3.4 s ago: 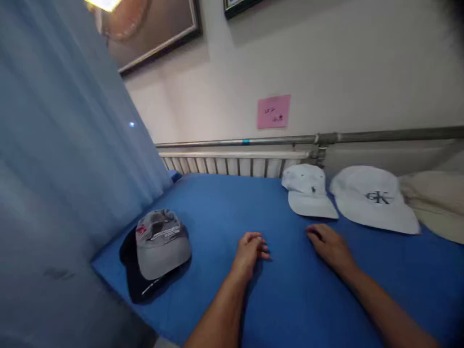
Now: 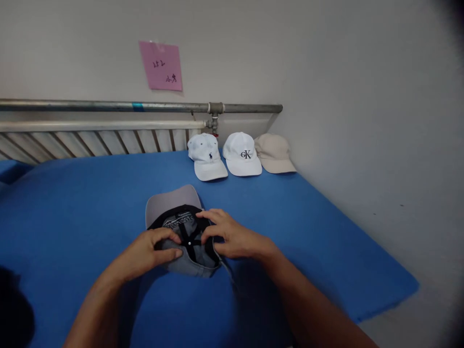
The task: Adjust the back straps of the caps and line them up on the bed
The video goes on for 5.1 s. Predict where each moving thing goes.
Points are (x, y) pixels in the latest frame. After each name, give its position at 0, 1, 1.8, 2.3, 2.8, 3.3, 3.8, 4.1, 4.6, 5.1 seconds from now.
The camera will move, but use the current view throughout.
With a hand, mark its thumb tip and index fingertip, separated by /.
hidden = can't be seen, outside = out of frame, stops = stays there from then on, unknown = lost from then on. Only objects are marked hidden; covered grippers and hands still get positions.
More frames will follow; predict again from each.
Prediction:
left hand: (182, 249)/(183, 243) (171, 257)/(178, 245) (167, 244)/(168, 233) (173, 242)/(171, 235) (176, 240)/(175, 238) (179, 244)/(179, 243) (178, 244)/(177, 242) (180, 242)/(179, 240) (180, 239)/(176, 238) (180, 246)/(173, 250)
right hand: (216, 243)/(203, 246) (163, 287)/(154, 288) (193, 232)/(193, 230) (190, 234)/(190, 233) (187, 241)/(188, 241) (187, 248)/(187, 246) (186, 247)/(187, 246) (184, 244)/(187, 244) (184, 243)/(187, 238) (179, 254)/(178, 244)

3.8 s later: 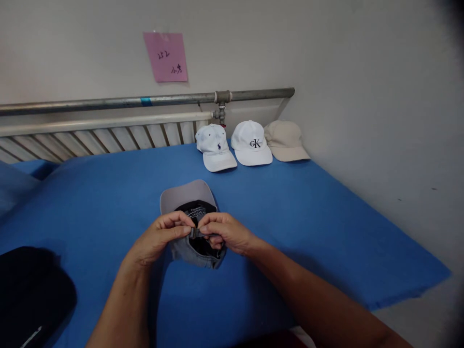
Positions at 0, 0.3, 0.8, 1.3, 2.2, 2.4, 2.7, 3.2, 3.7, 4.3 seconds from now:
left hand: (193, 229)/(192, 227) (194, 227)/(193, 225) (194, 224)/(190, 223) (194, 230)/(188, 234) (182, 233)/(181, 235) (186, 231)/(184, 237) (194, 235)/(197, 230) (193, 240)/(195, 239) (194, 234)/(195, 234) (197, 237)/(195, 236)
right hand: (201, 231)/(201, 231) (199, 228)/(201, 229) (198, 227)/(200, 223) (195, 237)/(192, 228) (199, 240)/(196, 233) (196, 237)/(193, 229) (204, 227)/(202, 218) (206, 226)/(204, 221) (204, 226)/(206, 224) (206, 233)/(205, 231)

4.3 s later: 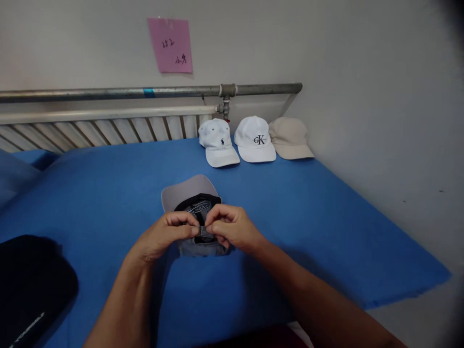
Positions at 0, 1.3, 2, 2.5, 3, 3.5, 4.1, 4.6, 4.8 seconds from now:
left hand: (199, 231)/(197, 230) (201, 239)/(201, 237) (208, 233)/(208, 225) (209, 230)/(208, 224) (210, 233)/(210, 227) (208, 227)/(205, 224) (199, 223)/(198, 225) (203, 220)/(197, 226) (203, 221)/(197, 229)
right hand: (209, 227)/(209, 225) (208, 232)/(204, 235) (214, 224)/(210, 226) (214, 223)/(211, 223) (216, 227)/(213, 225) (209, 227)/(208, 216) (203, 232)/(199, 223) stops

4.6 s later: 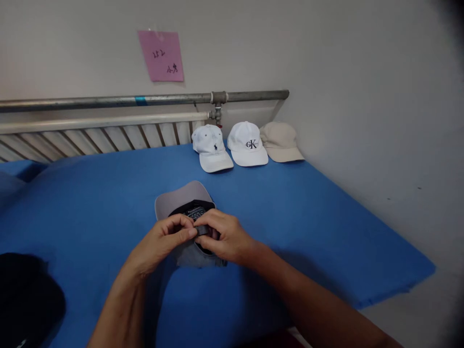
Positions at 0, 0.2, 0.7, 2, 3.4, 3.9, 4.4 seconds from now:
gray baseball cap: (188, 219) (188, 219) (188, 220) (193, 223) (191, 246) (103, 276) (179, 236)
left hand: (196, 228)/(190, 234) (196, 228)/(190, 237) (187, 232)/(183, 236) (191, 237)/(196, 232) (150, 317)/(166, 324) unknown
right hand: (199, 238)/(193, 231) (199, 238)/(192, 231) (204, 238)/(196, 233) (210, 229)/(204, 228) (218, 212)/(201, 211) (207, 238)/(200, 237) (211, 210)/(211, 209)

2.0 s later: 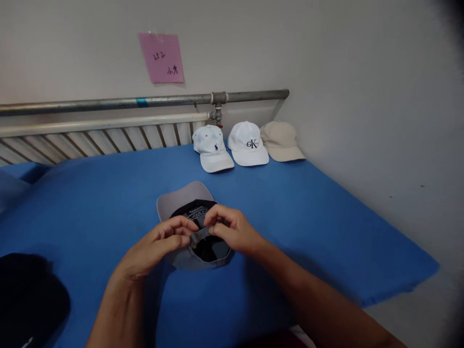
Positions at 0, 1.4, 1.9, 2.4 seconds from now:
gray baseball cap: (194, 223) (193, 245) (107, 275) (181, 236)
left hand: (193, 237)/(198, 231) (154, 315)/(169, 321) unknown
right hand: (211, 229)/(206, 228) (219, 212)/(202, 211) (209, 238)/(202, 237) (213, 210)/(212, 209)

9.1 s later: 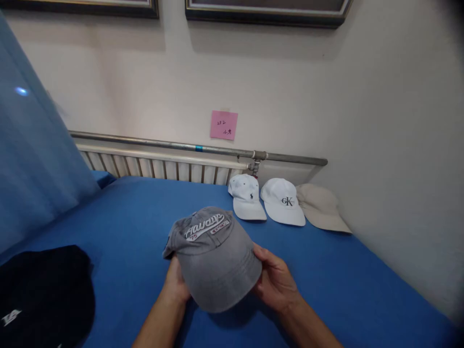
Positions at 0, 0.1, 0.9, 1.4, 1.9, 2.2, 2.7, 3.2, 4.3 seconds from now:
gray baseball cap: (213, 256) (215, 245) (216, 196) stops
black baseball cap: (45, 298) (45, 298) (45, 298) (45, 298) (45, 298) (45, 298) (45, 298) (47, 299) (240, 261)
left hand: (192, 236)/(206, 235) (199, 241)/(210, 240) (228, 249)/(229, 259) (234, 259)/(231, 265) (227, 259)/(223, 262) (215, 270)/(215, 268) outside (45, 345)/(33, 335) (189, 229)/(192, 219)
right hand: (249, 247)/(242, 242) (245, 237)/(241, 234) (226, 204)/(223, 206) (226, 205)/(224, 206) (229, 225)/(230, 225) (233, 248)/(234, 244) (232, 254)/(230, 252) (237, 264)/(236, 260) (263, 268)/(265, 268)

